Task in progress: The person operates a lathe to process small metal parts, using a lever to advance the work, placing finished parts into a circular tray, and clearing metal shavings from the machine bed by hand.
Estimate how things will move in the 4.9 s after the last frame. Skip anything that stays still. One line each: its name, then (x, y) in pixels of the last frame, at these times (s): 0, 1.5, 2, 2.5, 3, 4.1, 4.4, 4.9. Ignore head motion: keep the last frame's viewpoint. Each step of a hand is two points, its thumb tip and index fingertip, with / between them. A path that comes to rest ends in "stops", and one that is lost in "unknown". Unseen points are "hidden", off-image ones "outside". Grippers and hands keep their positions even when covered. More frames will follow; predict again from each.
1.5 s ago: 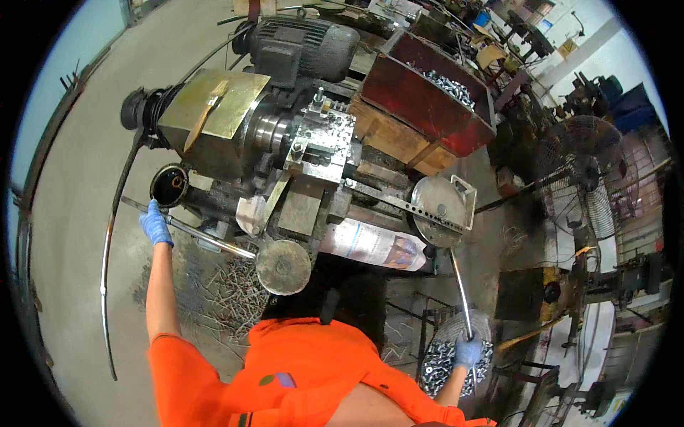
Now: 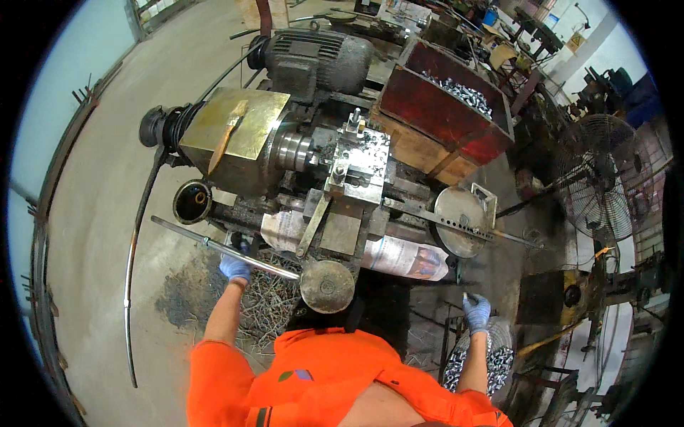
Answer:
long curved clamping lever: (133, 254) (121, 246) (163, 269) (158, 266) (158, 273) stops
wooden-handled brush: (228, 135) (228, 135) (228, 135) (228, 135) (228, 135) (317, 162) (307, 180) (246, 126)
small metal part: (315, 157) (324, 153) (323, 148) (362, 138) (415, 176) (439, 279) (439, 283) (448, 289)
left hand: (242, 245)/(233, 244) (120, 257)/(118, 262) (177, 283)/(172, 290) (166, 278)/(159, 283) (214, 169)/(190, 149) (310, 174)/(310, 161) (295, 187)/(295, 177) (233, 155)/(225, 134)
right hand: (465, 295)/(472, 295) (314, 170)/(326, 161) (305, 165)/(323, 152) (353, 145)/(371, 146) (411, 185)/(417, 167) (433, 278)/(437, 272) (434, 284)/(437, 277) (448, 292)/(452, 291)

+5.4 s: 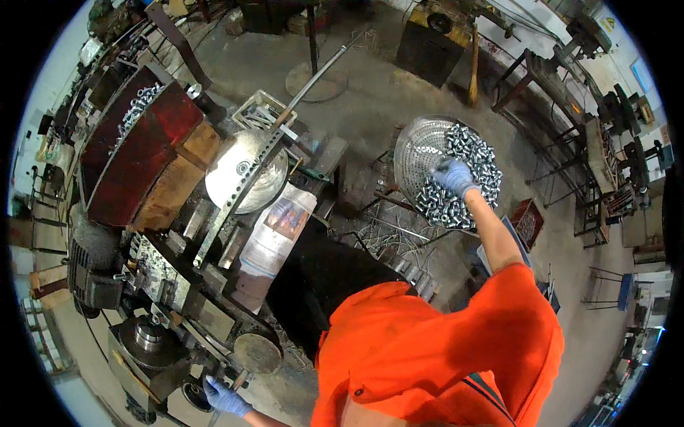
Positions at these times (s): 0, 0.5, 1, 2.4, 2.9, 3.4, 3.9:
small metal part: hidden (423, 186) (426, 175) (204, 310) (191, 324) (170, 329) (155, 314)
left hand: (209, 375)/(207, 374) (206, 373)/(208, 371) (201, 372)/(200, 369) (193, 328)/(194, 296) (187, 340)/(185, 305) (206, 419)/(195, 415) outside
right hand: (428, 173)/(439, 170) (419, 188)/(431, 178) (418, 179)/(424, 172) (242, 355)/(233, 335) (222, 353)/(220, 335) (196, 343)/(180, 331) (166, 327)/(162, 301)

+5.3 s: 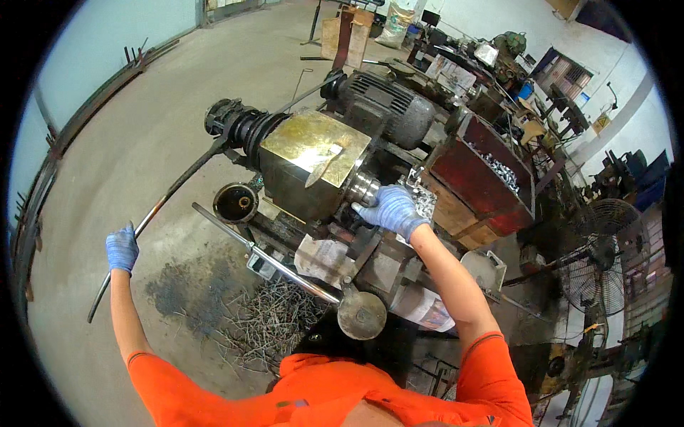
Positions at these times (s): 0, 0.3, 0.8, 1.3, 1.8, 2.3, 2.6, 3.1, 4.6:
long curved clamping lever: (147, 219) (160, 222) (172, 245) stops
straight steel feed lever: (524, 309) (524, 309) (516, 301) (513, 306) (488, 353) (486, 362) stops
sliding steel tool carriage: (415, 205) (415, 205) (415, 205) (397, 208) (390, 207) stops
left hand: (130, 236)/(129, 229) (179, 223)/(175, 216) (248, 253)/(244, 250) (223, 228)/(219, 223) (256, 217)/(249, 215) (256, 213)/(249, 211) stops
right hand: (356, 209)/(381, 211) (384, 209)/(396, 209) (496, 288)/(502, 289) (507, 312)/(518, 306) (493, 378)/(498, 381) (483, 406)/(490, 409) (482, 406)/(488, 407) (481, 407)/(488, 409) (479, 410)/(486, 412)

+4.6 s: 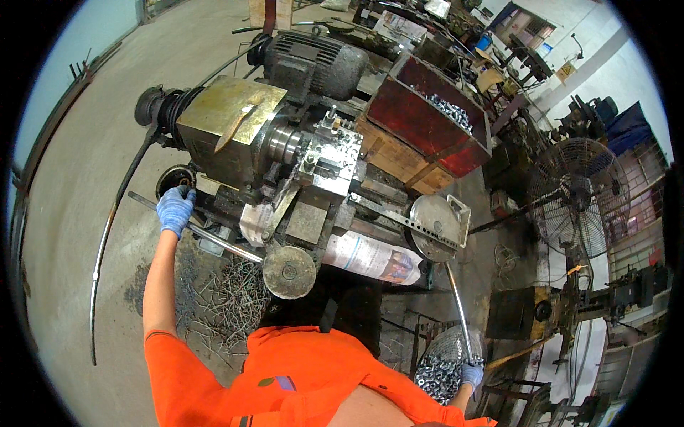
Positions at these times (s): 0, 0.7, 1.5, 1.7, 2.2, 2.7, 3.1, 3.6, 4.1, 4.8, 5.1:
straight steel feed lever: (462, 315) (461, 317) (460, 318) (460, 318) (458, 320) (458, 326) (458, 325) (481, 284) (490, 245) stops
long curly metal shaving: (284, 187) (284, 187) (284, 187) (284, 187) (284, 187) (284, 187) (284, 187) (284, 187) (284, 187) (270, 256) (196, 294)
left hand: (193, 191)/(185, 190) (191, 191)/(185, 192) (191, 191)/(184, 191) (191, 190)/(184, 190) (190, 191)/(184, 191) (189, 192)/(183, 191) (190, 191)/(184, 189) (189, 193)/(184, 194) (196, 193)/(190, 194) (130, 226)/(132, 224) (147, 257)/(145, 254)
right hand: (465, 365)/(474, 366) (463, 365)/(472, 364) (457, 368)/(473, 369) (457, 368)/(473, 369) (458, 368)/(469, 371) (456, 369)/(465, 372) (455, 355)/(468, 356) (484, 293)/(495, 290) (461, 251)/(474, 241) (262, 263)/(263, 247) (230, 324)/(229, 302)

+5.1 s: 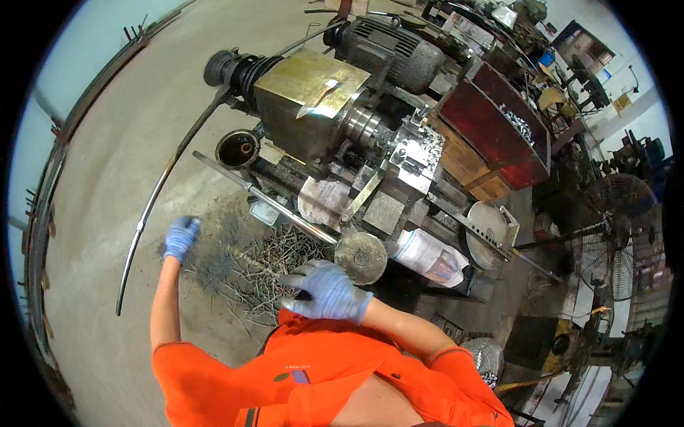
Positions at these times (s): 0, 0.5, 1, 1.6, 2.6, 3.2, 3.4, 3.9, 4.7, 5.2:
long curved clamping lever: (154, 194) (154, 194) (154, 194) (154, 194) (165, 197) (184, 213) (184, 206) (381, 233) stops
wooden-handled brush: (318, 98) (318, 98) (318, 98) (318, 98) (318, 98) (318, 98) (318, 98) (315, 101) (375, 140) (327, 102)
small metal part: (383, 137) (383, 137) (383, 137) (381, 137) (377, 131) (371, 133) (380, 135) (459, 192) (451, 275) (464, 288)
left hand: (195, 221)/(193, 217) (269, 205)/(264, 204) (267, 212)/(261, 209) (236, 231)/(230, 233) (163, 206)/(153, 215) (191, 230)/(180, 237) (189, 220)/(176, 217) (313, 120)/(301, 90) (370, 148)/(369, 140) (323, 117)/(325, 104)
right hand: (290, 304)/(290, 281) (393, 287)/(398, 272) (418, 168)/(420, 155) (382, 144)/(390, 144) (358, 143)/(376, 141) (356, 144)/(379, 141) (378, 138)/(394, 138) (454, 193)/(467, 175) (446, 277)/(452, 269) (458, 288)/(463, 283)

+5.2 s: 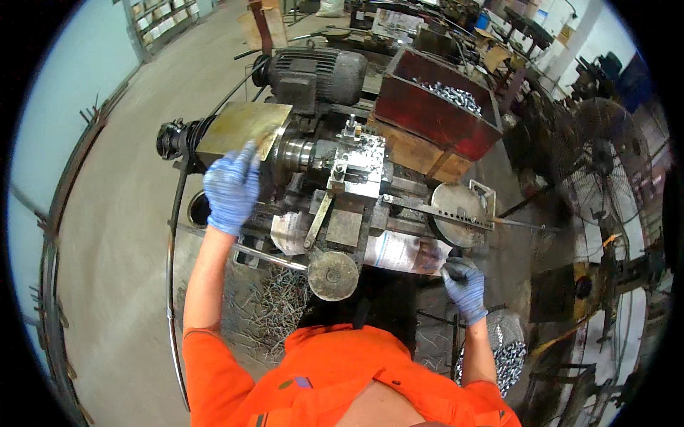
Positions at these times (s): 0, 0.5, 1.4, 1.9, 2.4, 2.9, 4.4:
small metal part: (449, 270) (496, 308) hidden hidden hidden hidden hidden
small metal part: hidden hidden hidden hidden (472, 345) (481, 309) (350, 215)
left hand: (258, 159)/(256, 147) (227, 196)/(220, 187) (253, 219)/(249, 222) (250, 218)/(246, 219) (250, 218)/(246, 219) (277, 209)/(280, 208) (346, 219)/(342, 220)
right hand: (443, 272)/(447, 266) (497, 308)/(496, 311) (476, 346)/(481, 344) (473, 349)/(478, 348) (470, 345)/(478, 347) (475, 316)/(482, 309) (348, 243)/(347, 228)

